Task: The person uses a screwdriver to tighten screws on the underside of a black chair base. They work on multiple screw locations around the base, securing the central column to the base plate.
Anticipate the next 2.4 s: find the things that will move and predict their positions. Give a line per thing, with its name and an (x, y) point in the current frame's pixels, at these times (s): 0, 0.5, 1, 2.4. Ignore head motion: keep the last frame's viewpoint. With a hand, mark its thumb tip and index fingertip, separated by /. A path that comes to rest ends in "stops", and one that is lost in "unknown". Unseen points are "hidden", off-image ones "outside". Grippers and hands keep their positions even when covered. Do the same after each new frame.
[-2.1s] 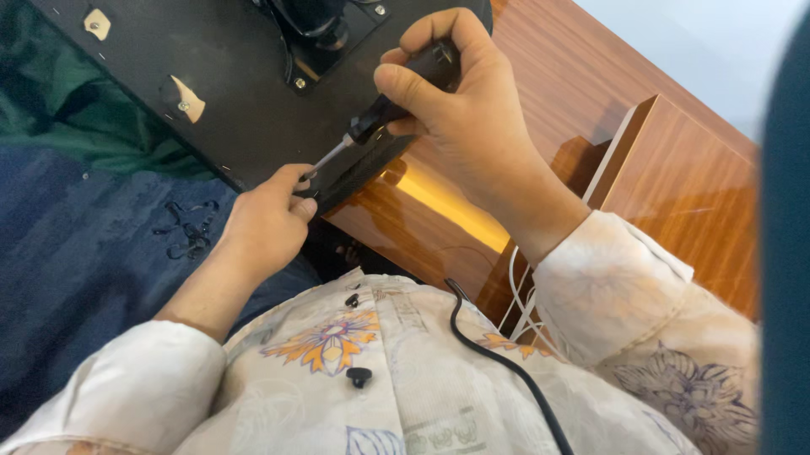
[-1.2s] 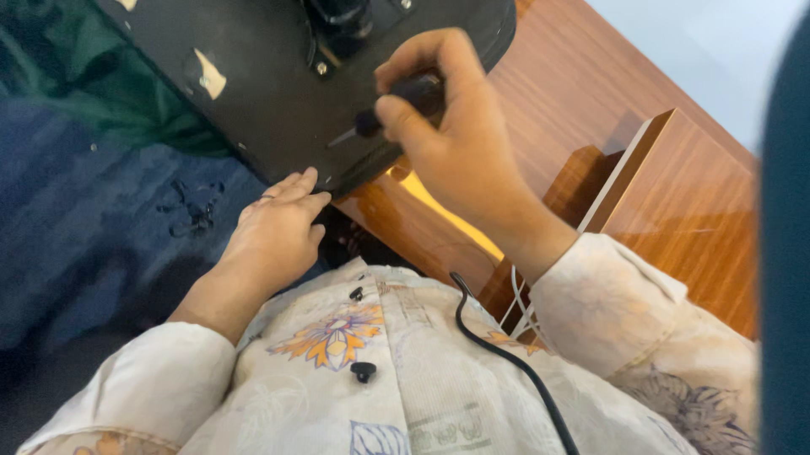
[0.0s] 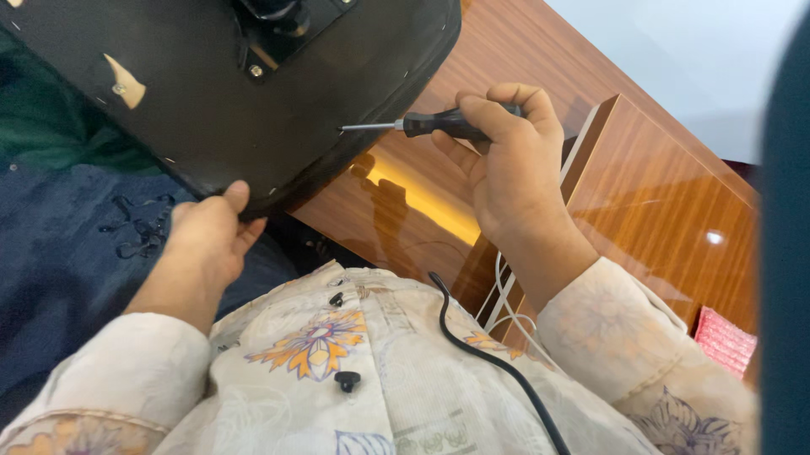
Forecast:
black-handled screwdriver: (437, 123) (418, 130) (387, 142) (363, 138)
black chair seat with central column: (228, 61) (174, 53) (214, 24) (214, 24)
left hand: (242, 184)/(239, 186) (121, 187)/(64, 177) (294, 150)/(277, 125) (349, 147)/(363, 122)
right hand: (476, 101)/(492, 94) (446, 114)/(468, 101) (395, 145)/(420, 129) (369, 154)/(372, 113)

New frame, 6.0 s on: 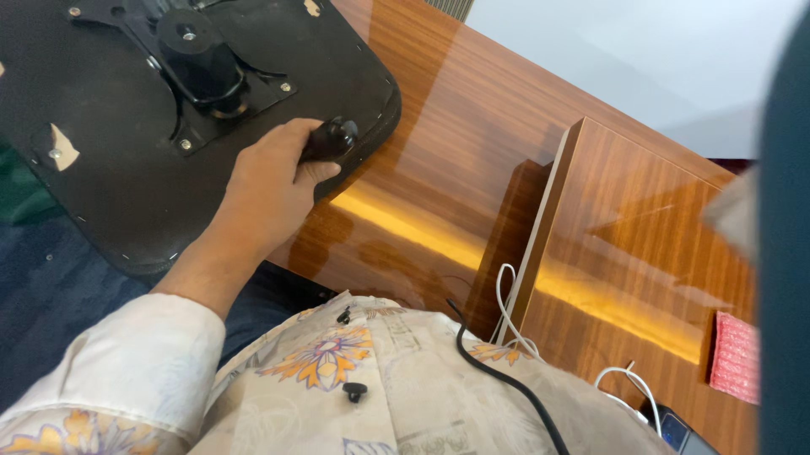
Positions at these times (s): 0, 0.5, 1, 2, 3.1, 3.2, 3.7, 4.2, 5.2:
black-handled screwdriver: (329, 140) (307, 137) (298, 162) (296, 161) (298, 155) (300, 159) (293, 158) hidden hidden
left hand: (334, 161)/(325, 130) (317, 149)/(313, 122) (324, 166)/(317, 146) (320, 168)/(314, 145) (320, 167)/(317, 146) (327, 166)/(317, 150) (322, 165)/(317, 141) (310, 161)/(313, 144) (302, 169)/(307, 148)

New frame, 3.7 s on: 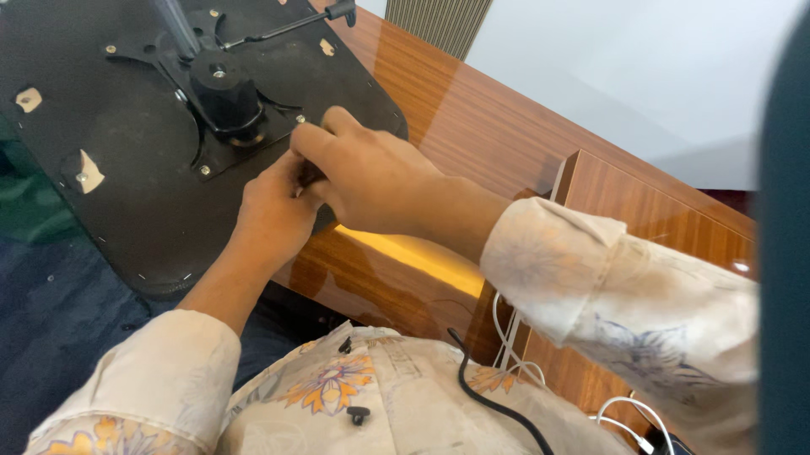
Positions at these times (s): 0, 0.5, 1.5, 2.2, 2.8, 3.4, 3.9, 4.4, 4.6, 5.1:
left hand: (334, 181)/(329, 159) (322, 178)/(324, 161) (313, 185)/(318, 165) (314, 177)/(311, 163) (311, 183)/(307, 179) (312, 182)/(315, 161) (319, 184)/(321, 165) (319, 189)/(320, 179) (328, 187)/(318, 182) (330, 180)/(321, 162)
right hand: (315, 190)/(304, 160) (294, 174)/(304, 147) (298, 186)/(290, 160) (289, 175)/(290, 146) (293, 190)/(282, 161) (295, 188)/(286, 153) (307, 188)/(299, 159) (301, 192)/(297, 171) (325, 196)/(290, 176) (315, 190)/(296, 165)

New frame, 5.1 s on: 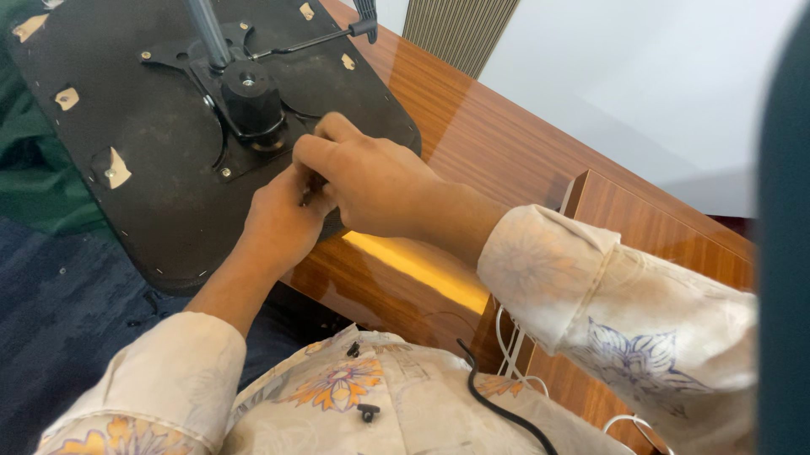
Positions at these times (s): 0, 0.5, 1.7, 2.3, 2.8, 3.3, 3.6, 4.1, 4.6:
left hand: (339, 187)/(331, 170) (334, 195)/(328, 185) (327, 191)/(327, 182) (335, 194)/(332, 189) (336, 182)/(334, 171) (337, 192)/(334, 176) (335, 194)/(335, 173) (328, 181)/(321, 161) (339, 185)/(332, 167)
right hand: (325, 196)/(308, 171) (318, 203)/(303, 180) (317, 200)/(302, 171) (328, 205)/(305, 187) (322, 194)/(304, 167) (323, 203)/(305, 177) (302, 191)/(303, 163) (310, 173)/(313, 145) (323, 190)/(325, 160)

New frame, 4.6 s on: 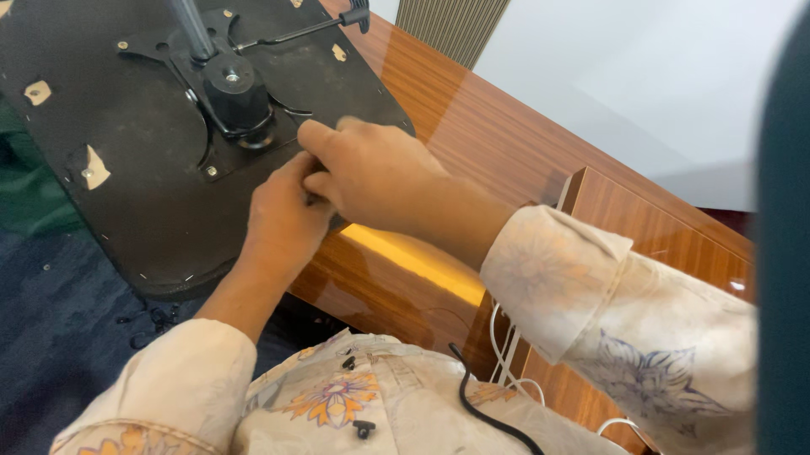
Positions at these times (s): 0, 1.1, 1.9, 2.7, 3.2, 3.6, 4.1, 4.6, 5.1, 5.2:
left hand: (336, 183)/(330, 164) (322, 190)/(318, 176) (326, 176)/(328, 162) (325, 182)/(318, 182) (324, 192)/(318, 192) (326, 180)/(316, 159) (333, 186)/(325, 162) (339, 183)/(324, 156) (336, 190)/(326, 171) (339, 183)/(318, 166)
right hand: (320, 189)/(322, 158) (312, 183)/(315, 167) (327, 181)/(311, 153) (320, 200)/(294, 167) (322, 207)/(304, 179) (311, 166)/(325, 145) (316, 177)/(334, 151) (330, 189)/(330, 144) (344, 204)/(324, 152) (341, 206)/(317, 146)

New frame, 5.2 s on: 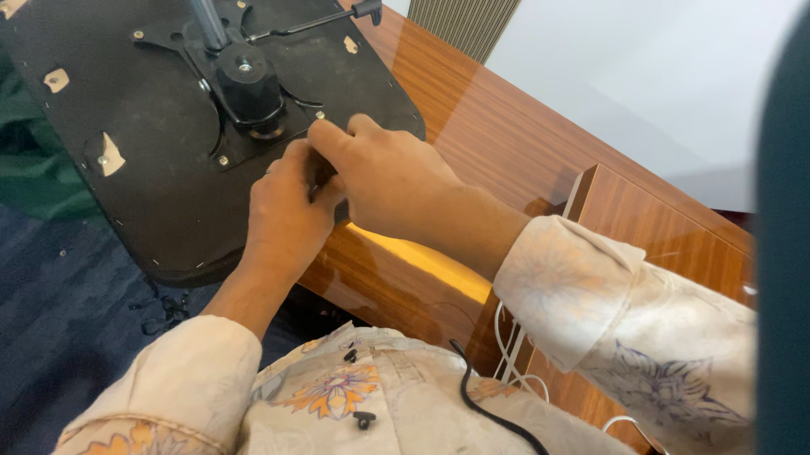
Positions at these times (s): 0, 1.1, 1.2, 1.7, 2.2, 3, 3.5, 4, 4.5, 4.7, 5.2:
black-handled screwdriver: (321, 172) (329, 165) (326, 170) (338, 168) (318, 195) (326, 174) (322, 183) (318, 191) stops
left hand: (345, 180)/(324, 162) (334, 178)/(333, 162) (332, 179)/(328, 166) (338, 183)/(339, 169) (341, 193)/(346, 177) (344, 186)/(338, 167) (334, 197)/(339, 174) (336, 190)/(324, 168) (327, 191)/(319, 194) (336, 195)/(326, 181) (336, 193)/(319, 168)
right hand: (347, 203)/(323, 142) (324, 180)/(337, 147) (331, 188)/(333, 148) (330, 183)/(344, 157) (314, 173)/(347, 157) (337, 195)/(325, 157) (311, 189)/(332, 165) (307, 183)/(326, 168) (340, 210)/(326, 182) (307, 184)/(329, 174) (323, 204)/(331, 176)

